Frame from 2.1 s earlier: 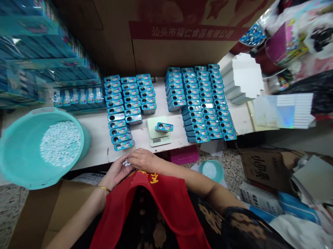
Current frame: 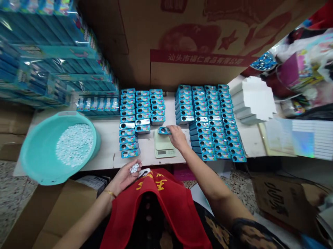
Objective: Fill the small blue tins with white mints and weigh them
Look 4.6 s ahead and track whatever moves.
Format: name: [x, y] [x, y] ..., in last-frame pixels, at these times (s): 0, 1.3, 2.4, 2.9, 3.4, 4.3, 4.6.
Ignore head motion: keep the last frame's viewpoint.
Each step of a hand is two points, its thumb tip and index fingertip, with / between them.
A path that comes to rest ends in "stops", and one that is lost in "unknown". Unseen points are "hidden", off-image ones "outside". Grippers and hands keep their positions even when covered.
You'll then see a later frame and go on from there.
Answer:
small blue tin: [164, 131] [157, 125] stops
small blue tin: [186, 119] [186, 119] [170, 147] [182, 140] stops
pale green digital scale: [164, 144] [164, 144] [164, 144] [166, 150] [175, 145] stops
handful of white mints: [135, 168] [147, 158] [139, 163] hidden hidden [158, 165] [154, 168]
left hand: [138, 161]/[140, 162] [150, 152]/[151, 148] [143, 158]/[145, 153] [158, 161]/[159, 159] [170, 154]/[169, 153] [159, 160]/[162, 155] [156, 162]/[158, 158]
right hand: [169, 135]/[166, 127] [187, 122]/[185, 120] [173, 153]/[170, 152] [179, 173]/[179, 164] [186, 163]/[185, 152] [203, 148]/[200, 142] [188, 143]/[186, 141]

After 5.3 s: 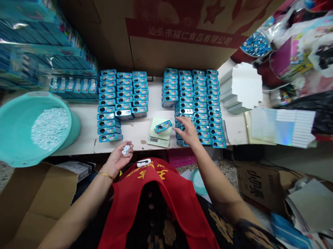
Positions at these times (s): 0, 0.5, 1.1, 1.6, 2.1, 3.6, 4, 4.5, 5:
small blue tin: [163, 127] [161, 127] [123, 120] stops
small blue tin: [170, 100] [170, 100] [166, 107] [160, 115] [161, 124] [161, 124] [162, 125] [160, 125] [147, 134]
handful of white mints: [126, 149] [114, 158] [108, 160] [115, 155] [122, 150] [133, 164] [127, 156] [127, 153] [136, 139]
left hand: [128, 143]/[130, 143] [117, 151]/[118, 150] [110, 153]/[112, 151] [117, 149]/[118, 147] [122, 145]/[125, 141] [139, 162]/[142, 152] [128, 151]/[130, 148] [127, 147]/[130, 145] [136, 132]/[139, 132]
right hand: [174, 128]/[175, 118] [165, 129]/[161, 122] [159, 111]/[156, 106] [165, 117]/[162, 116] [176, 123]/[173, 119] [139, 163]/[135, 161] [164, 130]/[167, 119] [162, 129]/[163, 124] [155, 136]/[153, 128]

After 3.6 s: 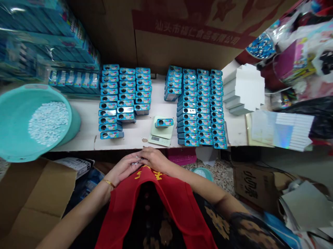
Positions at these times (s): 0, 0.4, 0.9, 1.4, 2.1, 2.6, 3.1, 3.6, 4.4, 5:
small blue tin: [164, 122] [164, 123] [163, 123] [151, 133] [161, 126] [165, 128] [165, 128] [165, 128] [145, 133] [166, 129]
handful of white mints: [135, 162] [129, 154] [128, 151] [138, 137] [132, 142] [129, 150] [138, 159] [136, 158] [136, 137] [131, 144]
left hand: [141, 160]/[144, 151] [130, 149]/[132, 146] [129, 145]/[132, 143] [138, 130]/[142, 130] [135, 137]/[136, 134] [131, 147]/[133, 141] [141, 156]/[143, 150] [139, 154]/[141, 149] [137, 130]/[139, 129] [131, 139]/[134, 137]
right hand: [141, 161]/[137, 159] [167, 129]/[170, 118] [164, 128]/[166, 123] [159, 135]/[156, 126] [163, 130]/[166, 124] [168, 143]/[165, 136] [151, 164]/[146, 164] [174, 135]/[177, 130] [155, 137]/[148, 128] [167, 133]/[169, 125]

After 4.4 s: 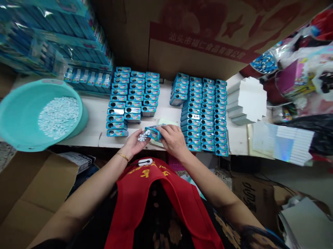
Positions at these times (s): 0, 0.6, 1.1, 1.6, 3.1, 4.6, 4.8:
small blue tin: [153, 133] [171, 132] stops
handful of white mints: [142, 137] [137, 143] [140, 158] [139, 160] [142, 157] [139, 152] [138, 152]
left hand: [144, 130]/[146, 129] [138, 138]/[140, 136] [145, 154]/[147, 151] [143, 156]/[146, 151] [146, 155]/[147, 150] [141, 151]/[145, 144] [140, 151]/[143, 144]
right hand: [162, 138]/[156, 129] [171, 136]/[174, 128] [144, 156]/[142, 154] [146, 158]/[143, 156] [145, 158]/[141, 153] [187, 131]/[183, 129] [194, 130]/[191, 128]

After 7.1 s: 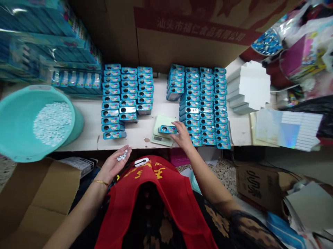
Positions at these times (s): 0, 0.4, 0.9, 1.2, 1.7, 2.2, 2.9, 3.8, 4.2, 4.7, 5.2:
small blue tin: [168, 129] [134, 128] [128, 124] stops
small blue tin: [175, 91] [175, 91] [173, 93] [169, 103] [166, 126] [166, 126] [166, 126] [150, 133] [151, 135] [157, 124] [158, 119]
handful of white mints: [122, 156] [115, 157] [116, 158] [120, 156] [135, 146] [133, 158] [138, 150] [137, 139] [140, 138] [136, 136] [129, 146]
left hand: [125, 153]/[126, 144] [117, 154]/[118, 145] [118, 155]/[119, 147] [123, 152]/[124, 146] [135, 139]/[139, 137] [135, 149]/[139, 148] [140, 142]/[145, 141] [139, 131]/[140, 132] [141, 130]/[142, 131] [138, 131]/[141, 130] [132, 140]/[133, 137]
right hand: [172, 134]/[172, 123] [138, 132]/[136, 124] [175, 94]/[172, 93] [177, 104]/[171, 102] [150, 141]/[147, 135] [138, 156]/[136, 155] [171, 129]/[170, 126] [161, 134]/[155, 125] [162, 137]/[156, 129] [160, 128]/[161, 122] [160, 122]/[161, 117]

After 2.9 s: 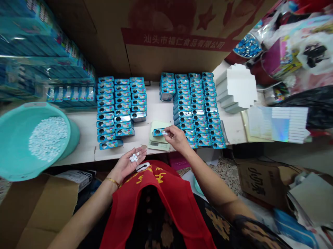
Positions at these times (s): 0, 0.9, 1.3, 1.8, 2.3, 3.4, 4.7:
small blue tin: [161, 132] [145, 140] [146, 142] [152, 131] [152, 126] [163, 130] [159, 131]
handful of white mints: [135, 158] [133, 147] [136, 146] [132, 145] [125, 154] [136, 167] [110, 165]
left hand: [136, 150]/[141, 148] [135, 139]/[136, 140] [137, 138]/[138, 139] [134, 139]/[137, 137] [128, 148]/[129, 145] [141, 157]/[144, 160] [112, 160]/[116, 156]
right hand: [165, 135]/[164, 132] [156, 141]/[149, 132] [157, 143]/[151, 135] [155, 134]/[155, 128] [154, 129]/[155, 123] [160, 150]/[159, 149] [160, 137]/[160, 124]

